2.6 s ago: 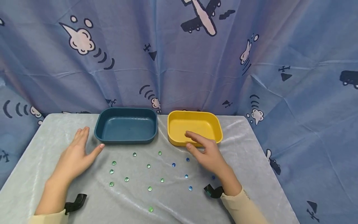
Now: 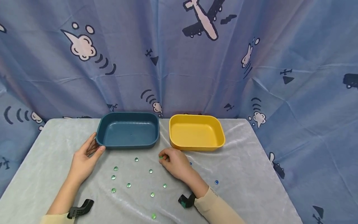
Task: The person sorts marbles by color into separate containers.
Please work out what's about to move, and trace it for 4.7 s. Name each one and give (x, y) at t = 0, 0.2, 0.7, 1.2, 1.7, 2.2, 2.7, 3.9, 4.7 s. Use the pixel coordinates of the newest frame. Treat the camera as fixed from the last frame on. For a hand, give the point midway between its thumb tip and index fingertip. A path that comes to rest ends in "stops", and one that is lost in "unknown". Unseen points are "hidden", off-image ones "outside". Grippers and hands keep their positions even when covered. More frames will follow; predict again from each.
green glass marble: (161, 157) (161, 157) (156, 153) (150, 144) (146, 134) (143, 129) (142, 128) (111, 142) (111, 142)
right hand: (165, 159) (165, 158) (161, 154) (156, 145) (150, 135) (149, 131) (149, 129) (147, 133) (148, 142)

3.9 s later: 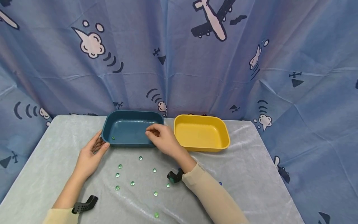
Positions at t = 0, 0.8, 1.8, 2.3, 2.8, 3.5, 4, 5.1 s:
right hand: (152, 132) (153, 141) (161, 167) (161, 187) (160, 207) (161, 217) stops

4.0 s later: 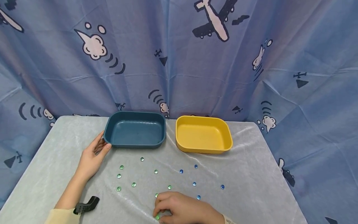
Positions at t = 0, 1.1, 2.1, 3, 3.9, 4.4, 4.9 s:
green glass marble: (158, 217) (156, 216) (153, 201) (158, 175) (155, 157) (153, 146) (151, 137)
right hand: (162, 219) (161, 217) (160, 202) (164, 175) (163, 157) (161, 146) (160, 137)

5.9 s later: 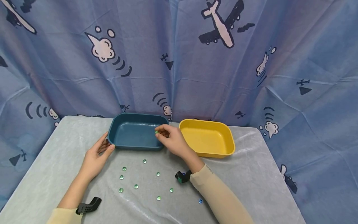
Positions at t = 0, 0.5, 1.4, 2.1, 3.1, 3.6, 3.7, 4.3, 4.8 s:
green glass marble: (157, 132) (146, 135) (124, 142) stops
right hand: (161, 133) (161, 133) (159, 137) (160, 143) (168, 167) (173, 175) (173, 178) (176, 186) (177, 189)

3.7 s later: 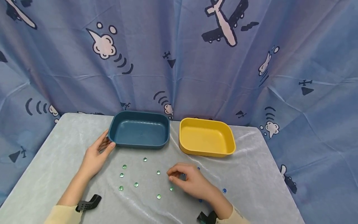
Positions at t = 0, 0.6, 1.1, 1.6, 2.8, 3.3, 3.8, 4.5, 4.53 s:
green glass marble: (171, 189) (171, 189) (171, 189) (171, 189) (172, 188) (172, 187) (170, 182) (165, 168) (164, 168)
right hand: (174, 176) (177, 185) (178, 188) (179, 190) (178, 189) (177, 189) (174, 184) (170, 170) (170, 169)

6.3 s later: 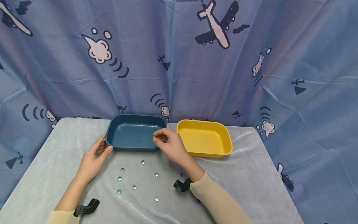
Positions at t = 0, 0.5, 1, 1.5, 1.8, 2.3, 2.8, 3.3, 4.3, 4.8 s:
green glass marble: (154, 138) (154, 134) (152, 139) (151, 144) stops
right hand: (160, 138) (159, 134) (159, 134) (159, 135) (159, 136) (160, 142) (160, 153) (160, 162) (160, 171) (161, 174)

